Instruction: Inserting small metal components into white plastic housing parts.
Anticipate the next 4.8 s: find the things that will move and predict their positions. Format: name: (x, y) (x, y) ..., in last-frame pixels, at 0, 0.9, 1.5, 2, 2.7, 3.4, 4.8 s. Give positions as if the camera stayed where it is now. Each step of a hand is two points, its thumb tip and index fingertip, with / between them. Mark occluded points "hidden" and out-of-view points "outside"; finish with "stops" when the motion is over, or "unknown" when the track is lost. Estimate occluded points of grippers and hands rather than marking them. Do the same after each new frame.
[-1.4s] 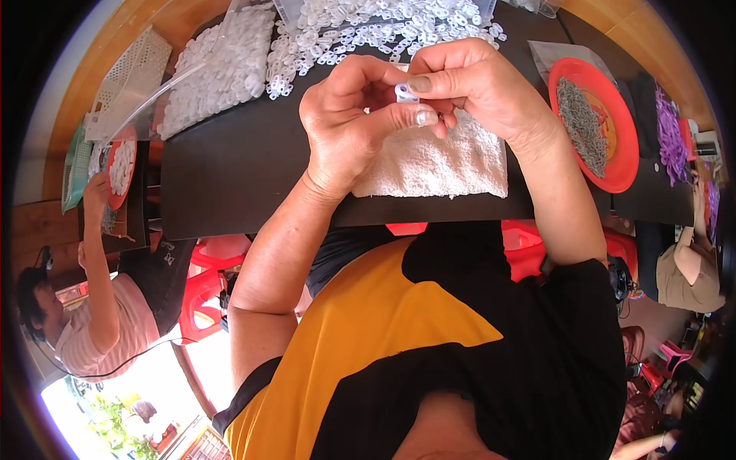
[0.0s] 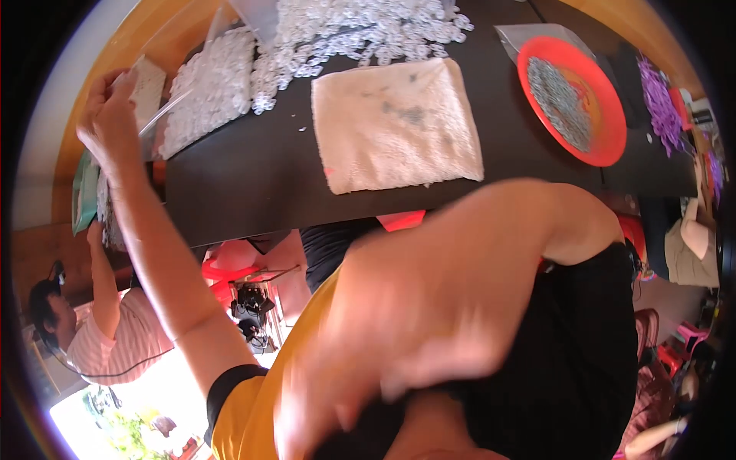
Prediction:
left hand: (130, 73)/(126, 73) (389, 110)/(386, 102) (418, 94)/(418, 92) (368, 76)/(375, 83) (348, 78)/(349, 83) (305, 51)/(299, 48) (364, 70)/(362, 67)
right hand: (392, 388)/(321, 446) (580, 417)/outside (583, 262)/(545, 256) (386, 79)/(372, 69) (379, 66)/(377, 64) (385, 56)/(379, 53) (380, 54)/(373, 51)

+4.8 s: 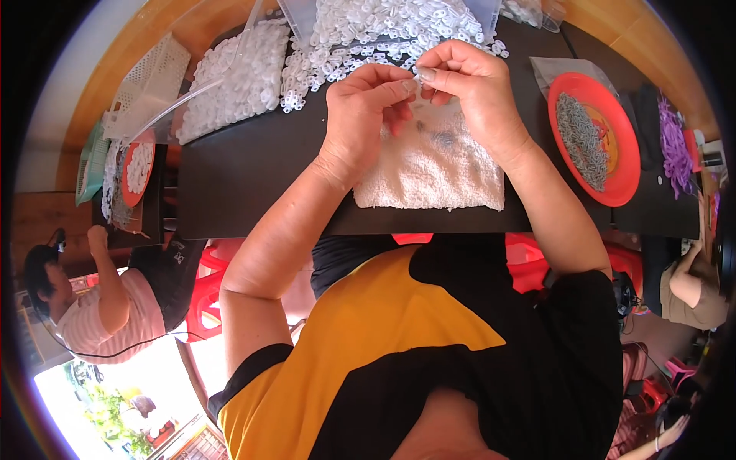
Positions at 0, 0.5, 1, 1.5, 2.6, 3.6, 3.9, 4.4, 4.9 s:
white plastic housing: (415, 79) (420, 84) (409, 80) (411, 80) (410, 86) (407, 93) hidden hidden hidden
white plastic cover piece: hidden hidden hidden hidden hidden hidden hidden (326, 57) (345, 40)
left hand: (409, 84)/(407, 81) (414, 91)/(413, 81) (397, 78)/(403, 81) (402, 81)/(405, 84) (405, 87)/(405, 90) (405, 90)/(406, 92) (415, 95)/(410, 97) (426, 98)/(419, 97) (423, 96)/(417, 97)
right hand: (428, 71)/(420, 66) (435, 76)/(420, 75) (422, 77)/(418, 75) (424, 81)/(418, 77) (434, 88)/(420, 81) (421, 94)/(411, 89) (409, 59)/(401, 54) (337, 63)/(328, 52) (350, 47)/(343, 43)

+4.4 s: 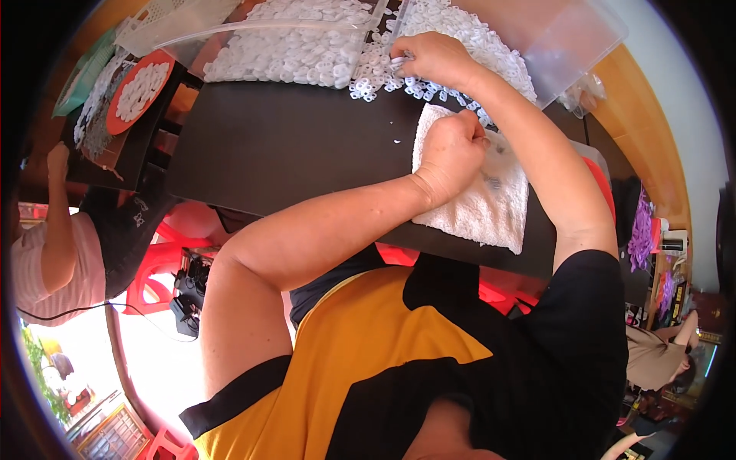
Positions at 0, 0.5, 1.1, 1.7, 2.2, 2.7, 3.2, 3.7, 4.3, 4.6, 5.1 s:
white plastic housing: hidden hidden (459, 104) (461, 104) (471, 104) (485, 116) (486, 118) (489, 122) (497, 132) (502, 135) (506, 142)
white plastic cover piece: (398, 61) (429, 56) hidden hidden hidden (502, 110) (501, 111) (497, 113) (497, 126) (503, 131) (507, 139)
left hand: (484, 142)/(477, 138) (483, 140)/(477, 137) (458, 104)/(457, 106) (458, 104)/(456, 107) (463, 101)/(463, 105) (478, 113)/(476, 114) (480, 114)/(475, 113) (486, 118)/(478, 117) (501, 139)/(499, 119) (503, 150)/(499, 122) (511, 160)/(509, 133)
right hand: (407, 71)/(400, 57) (432, 65)/(423, 57) (484, 118)/(477, 105) (476, 132)/(468, 125) (485, 132)/(488, 128) (507, 112)/(499, 114) (508, 114)/(497, 112) (505, 116)/(495, 115) (514, 126)/(503, 132) (516, 130)/(506, 139) (519, 136)/(507, 148)

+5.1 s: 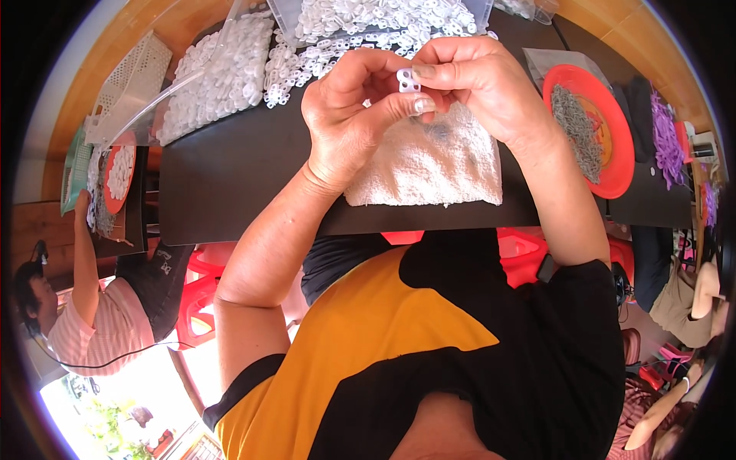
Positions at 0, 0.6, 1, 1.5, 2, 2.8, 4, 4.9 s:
white plastic housing: (408, 82) (406, 96) (401, 96) (373, 64) (151, 34) hidden hidden hidden
white plastic cover piece: (407, 78) (405, 95) (401, 95) (373, 63) (151, 34) hidden hidden hidden
small white plastic part: (412, 88) (412, 88) (412, 88) (412, 88) (412, 88) (412, 88) (394, 81) (394, 79)
left hand: (424, 98)/(406, 70) (429, 111)/(409, 91) (421, 106)/(404, 89) (385, 73)/(362, 53) (173, 34)/(160, 24) (374, 65)/(378, 70) (385, 75)/(386, 78) (385, 81)/(389, 85)
right hand: (419, 68)/(418, 87) (418, 83)/(414, 96) (416, 81)/(412, 99) (420, 52)/(413, 63) (427, 48)/(432, 59) (428, 64)/(425, 68) (413, 85)/(413, 81) (414, 79)/(412, 77)

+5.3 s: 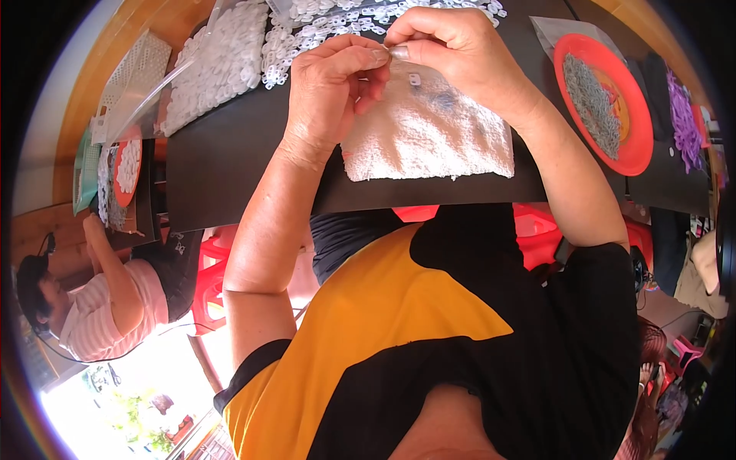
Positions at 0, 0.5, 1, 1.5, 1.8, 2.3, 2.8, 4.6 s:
small white plastic part: (389, 53) (384, 55) hidden hidden hidden (402, 19) (405, 27) (397, 34)
left hand: (378, 52)/(386, 56) (374, 53)/(382, 57) (385, 37)/(377, 38) (350, 42)/(356, 22) (379, 23)/(378, 23) (399, 23)/(397, 15) (400, 28)/(402, 28) (386, 34)/(391, 38)
right hand: (401, 45)/(402, 43) (398, 52)/(390, 46) (390, 14)/(384, 9) (365, 24)/(357, 16) (384, 14)/(390, 9) (413, 9)/(417, 8) (420, 17)/(413, 10) (420, 33)/(404, 23)

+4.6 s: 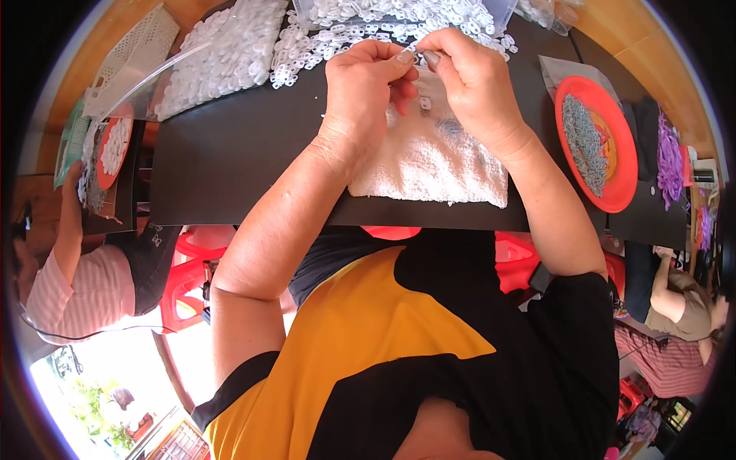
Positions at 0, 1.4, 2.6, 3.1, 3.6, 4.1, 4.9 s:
small white plastic part: (415, 55) (409, 62) (400, 50) (409, 53) (418, 57) (423, 59) (437, 64)
white plastic cover piece: hidden hidden (438, 34) (442, 38) (447, 43) (434, 51) (438, 57)
left hand: (406, 54)/(409, 59) (408, 66)/(408, 69) (400, 52)/(401, 56) (392, 52)/(395, 55) (411, 55)/(409, 58) (412, 58)/(412, 60) (442, 71)/(435, 50)
right hand: (439, 59)/(427, 46) (436, 59)/(425, 53) (438, 40)/(440, 33) (443, 74)/(443, 69) (455, 45)/(448, 52) (442, 51)/(439, 58) (460, 55)/(448, 61)

